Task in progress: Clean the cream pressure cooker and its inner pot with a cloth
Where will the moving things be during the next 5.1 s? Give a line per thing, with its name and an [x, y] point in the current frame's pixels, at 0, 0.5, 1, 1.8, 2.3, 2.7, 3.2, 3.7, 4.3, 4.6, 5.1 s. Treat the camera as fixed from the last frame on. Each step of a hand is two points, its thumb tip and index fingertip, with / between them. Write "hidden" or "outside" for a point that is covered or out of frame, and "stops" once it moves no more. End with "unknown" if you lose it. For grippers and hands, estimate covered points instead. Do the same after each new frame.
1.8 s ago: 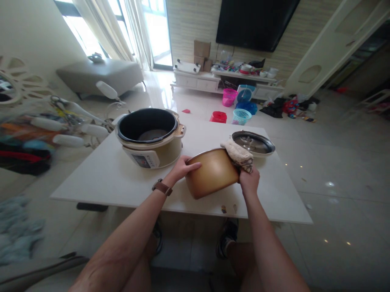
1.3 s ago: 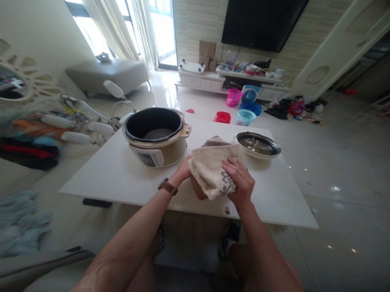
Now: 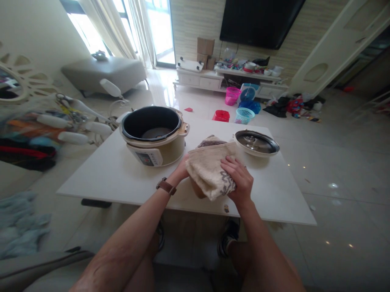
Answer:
gold inner pot: hidden [212, 166] [209, 164] [203, 160] [207, 161] [202, 156] [221, 163] [230, 175] [258, 178] [268, 182] [268, 182]
beige and brown patterned cloth: [211, 168] [252, 154] [211, 161] [224, 153] [235, 152] [224, 168] [292, 167] [320, 171] [353, 183] [344, 179] [329, 174]
right hand: [225, 176]/[219, 166] [249, 162]/[252, 160] [216, 178]/[213, 164] [226, 173]/[227, 157] [231, 171]/[229, 165] [228, 185]/[224, 173] [284, 172]/[290, 169] [314, 177]/[320, 175] [337, 187]/[347, 190] [331, 184]/[340, 187] [319, 181]/[327, 182]

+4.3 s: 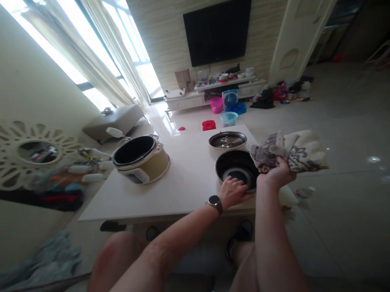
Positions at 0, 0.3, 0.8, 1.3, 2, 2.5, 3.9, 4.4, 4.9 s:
gold inner pot: [236, 171] [244, 173] stops
beige and brown patterned cloth: [288, 152] [279, 151] [268, 150] [261, 151] [243, 149] [224, 152] [155, 153] [150, 159] [146, 164]
cream pressure cooker: [140, 160] [140, 160] [141, 160] [142, 164] [162, 179] [169, 175] [173, 175] [170, 175] [169, 176]
left hand: [250, 196]/[242, 192] [178, 166]/[176, 154] [145, 167]/[141, 163] [147, 173]/[145, 168] [169, 190]/[169, 185] [180, 187]/[181, 183] [140, 170]/[144, 167] [141, 170]/[145, 169] [141, 171]/[143, 171]
right hand: [277, 159]/[289, 160] [270, 158]/[282, 158] [260, 158]/[272, 157] [255, 157]/[263, 155] [238, 157]/[241, 152] [220, 163]/[221, 159] [162, 155]/[164, 155] unknown

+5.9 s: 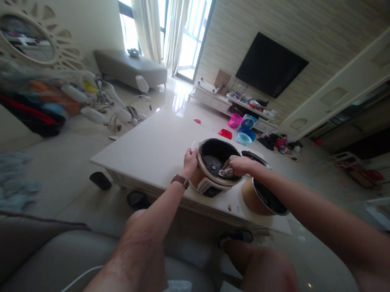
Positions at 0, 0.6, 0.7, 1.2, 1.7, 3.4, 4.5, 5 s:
beige and brown patterned cloth: [227, 169] [212, 150] [212, 152] [229, 162] [227, 161] [221, 170] hidden [214, 158]
right hand: [236, 174]/[233, 173] [209, 159]/[207, 156] [211, 164]/[208, 161] [233, 161]/[233, 164] [228, 165]/[226, 165] [225, 171]/[224, 167] unknown

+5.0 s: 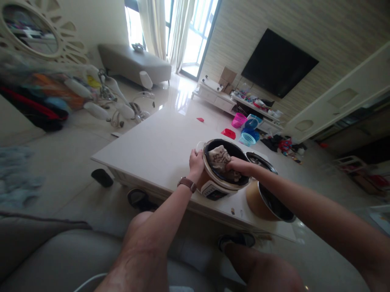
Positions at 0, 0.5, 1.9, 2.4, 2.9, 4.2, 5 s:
beige and brown patterned cloth: [220, 160] hidden hidden [227, 168] [222, 163] [217, 167] [215, 163]

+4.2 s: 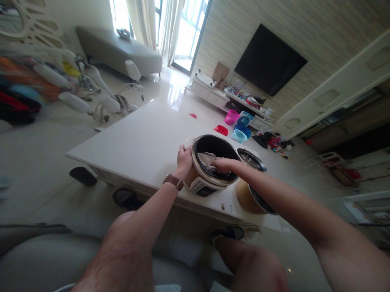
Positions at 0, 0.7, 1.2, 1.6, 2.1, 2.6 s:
beige and brown patterned cloth: [207, 163] [204, 160] [205, 160] [209, 159] [207, 150] [238, 153]
right hand: [218, 172]/[211, 170] [216, 170]/[210, 168] [217, 167]/[210, 165] [215, 169]/[211, 164] [201, 157]/[197, 152] [243, 158]/[243, 154]

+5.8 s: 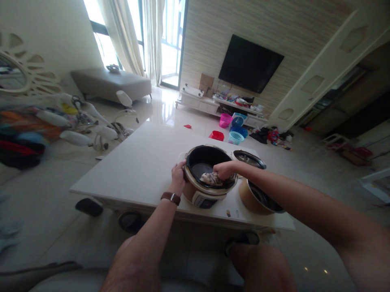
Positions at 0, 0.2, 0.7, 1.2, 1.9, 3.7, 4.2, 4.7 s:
gold inner pot: [260, 197] [260, 197] [260, 197] [260, 197] [260, 197] [216, 154] [213, 161] [210, 164]
beige and brown patterned cloth: [211, 178] [216, 166] [185, 130] [142, 164] [143, 177] stops
right hand: [223, 180]/[219, 180] [227, 163]/[222, 164] [191, 127]/[191, 119] [158, 149]/[165, 142] [283, 192]/[294, 192] [246, 160]/[248, 158] [240, 164]/[243, 162] [235, 166]/[239, 164]

